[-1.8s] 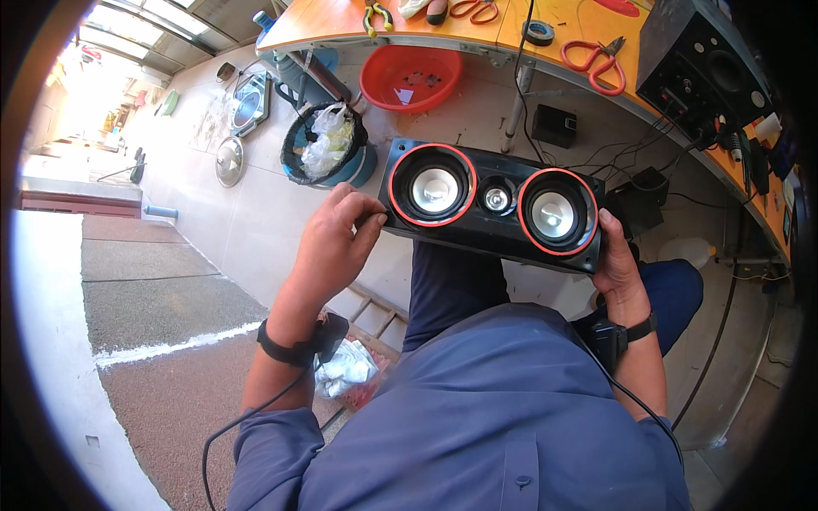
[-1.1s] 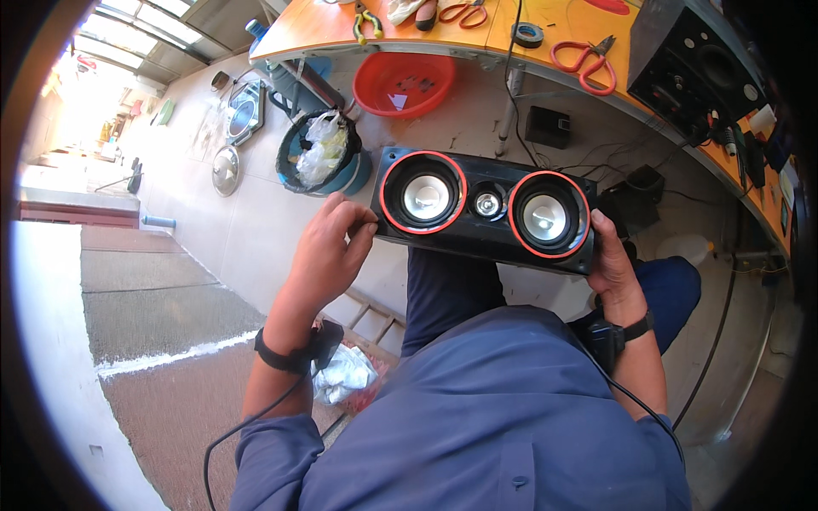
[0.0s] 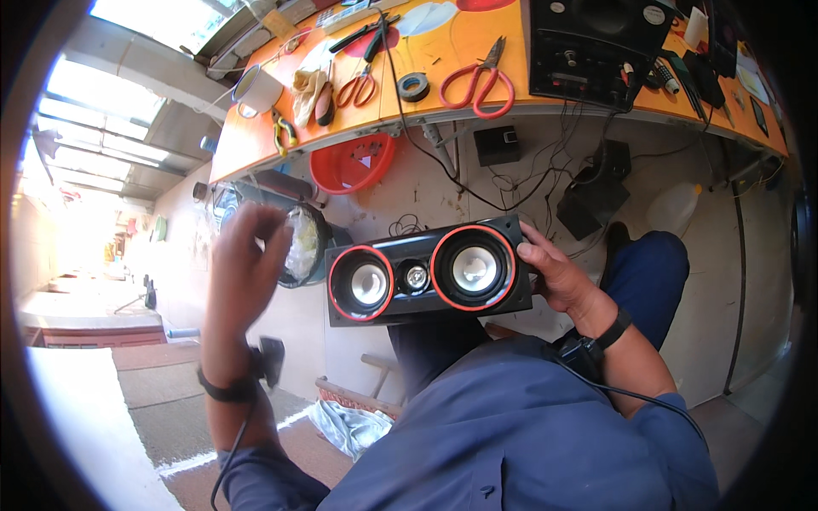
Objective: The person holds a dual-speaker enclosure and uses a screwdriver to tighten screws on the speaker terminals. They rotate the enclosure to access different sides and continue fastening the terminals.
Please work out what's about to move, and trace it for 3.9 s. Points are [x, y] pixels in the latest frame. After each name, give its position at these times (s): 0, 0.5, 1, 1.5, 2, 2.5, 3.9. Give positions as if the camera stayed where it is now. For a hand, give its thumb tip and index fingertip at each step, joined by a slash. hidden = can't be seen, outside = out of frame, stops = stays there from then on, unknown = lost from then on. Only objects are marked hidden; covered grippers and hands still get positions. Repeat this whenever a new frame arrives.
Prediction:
black dual-speaker enclosure with red rings: [426, 273] [425, 275] [429, 272] [430, 271] [429, 271] [433, 272] [449, 274]
left hand: [287, 231]/[284, 222] [437, 57]/[430, 55] [426, 65]/[417, 62] [426, 58]/[416, 55] [431, 48]/[426, 48] [469, 193]/[473, 190] [488, 224]/[484, 213]
right hand: [520, 247]/[505, 224] [507, 254]/[498, 230] [507, 253]/[496, 228] [507, 253]/[493, 232] [503, 253]/[492, 227] [514, 243]/[494, 226] [509, 246]/[494, 228]

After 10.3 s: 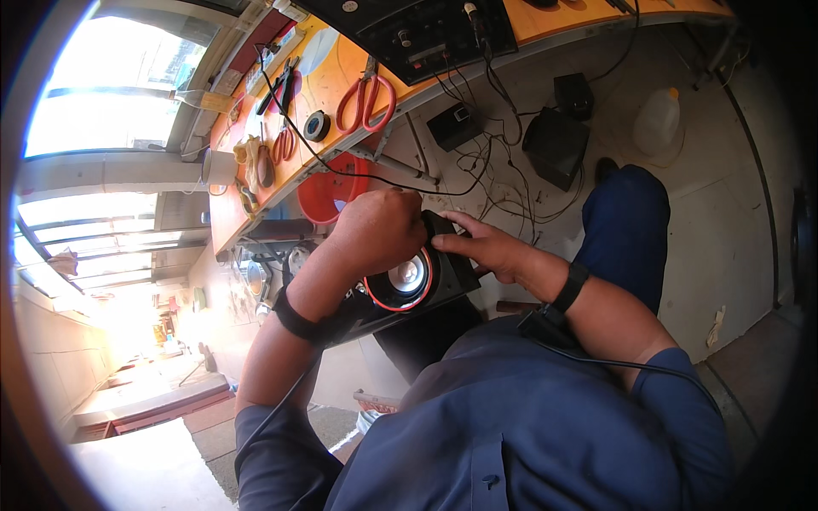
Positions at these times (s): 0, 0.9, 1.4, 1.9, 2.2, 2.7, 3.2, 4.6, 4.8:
large red-handled scissors: [367, 98] [377, 96] [343, 82] [334, 59] [334, 77] stops
small black screw: hidden hidden [368, 73] [368, 73] [361, 77] [349, 86] [435, 283] hidden hidden
left hand: [418, 223]/[406, 222] [375, 112]/[355, 101] [345, 97]/[324, 84] [359, 76]/[356, 69] [368, 75]/[368, 73] [342, 87]/[343, 86] [418, 285]/[422, 275] [441, 291]/[443, 278] [440, 290]/[441, 276]

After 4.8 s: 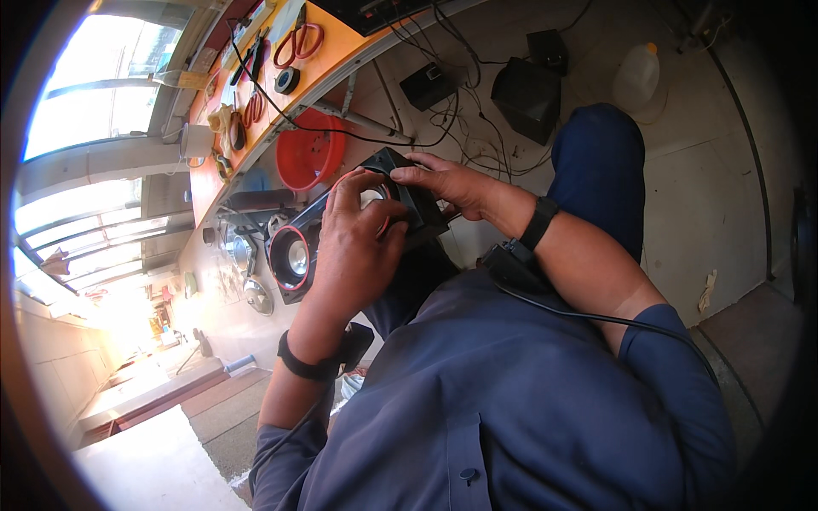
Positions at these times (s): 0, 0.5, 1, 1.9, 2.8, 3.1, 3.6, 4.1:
screwdriver with black and brown handle: [236, 128] [236, 128] [236, 128] [236, 128] [236, 128] [238, 126] [214, 128] [143, 160]
left hand: [400, 228]/[400, 213] [401, 226]/[399, 214] [405, 226]/[403, 213] [413, 224]/[406, 216] [242, 152]/[233, 150] [251, 137]/[233, 144] [212, 133]/[207, 142] [117, 190]/[132, 171]
right hand: [393, 172]/[394, 167] [393, 173]/[394, 167] [395, 174]/[397, 167] [406, 172]/[402, 166] [412, 176]/[417, 162] [419, 178]/[426, 162] [421, 180]/[422, 166] [413, 171]/[413, 162]

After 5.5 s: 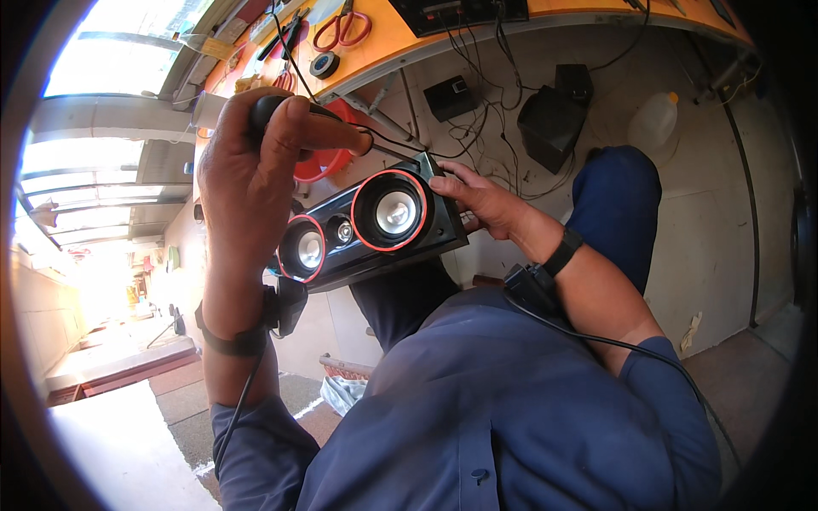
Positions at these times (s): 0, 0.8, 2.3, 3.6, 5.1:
screwdriver with black and brown handle: [326, 129] [325, 123] [329, 122] [332, 125] [346, 108]
left hand: [295, 95]/[300, 106] [290, 87]/[286, 98] [297, 76]/[298, 99] [299, 85]/[300, 104] [350, 102]/[329, 69]

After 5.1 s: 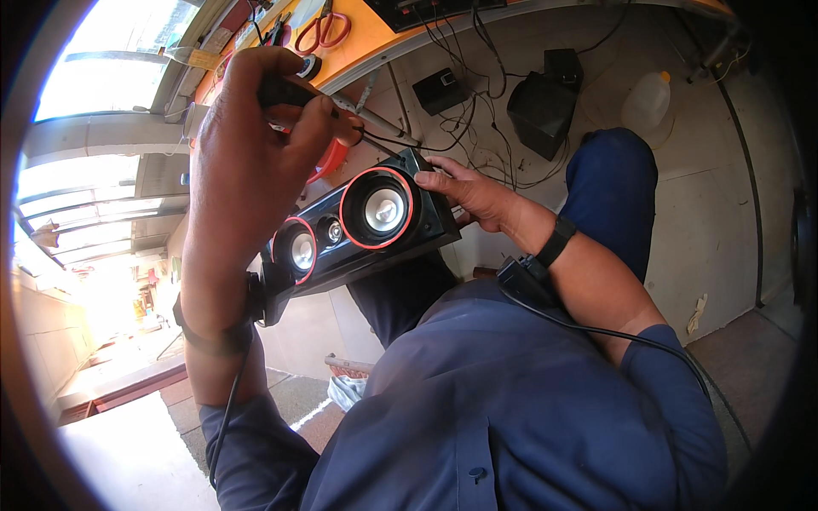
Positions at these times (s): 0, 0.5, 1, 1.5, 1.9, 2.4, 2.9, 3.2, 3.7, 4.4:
left hand: [322, 103]/[300, 73] [348, 98]/[317, 70] [322, 107]/[325, 70] [330, 94]/[307, 74] [327, 90]/[303, 70] [315, 109]/[304, 79] [324, 105]/[302, 74] [306, 110]/[297, 78] [318, 102]/[312, 74] [321, 105]/[314, 79]

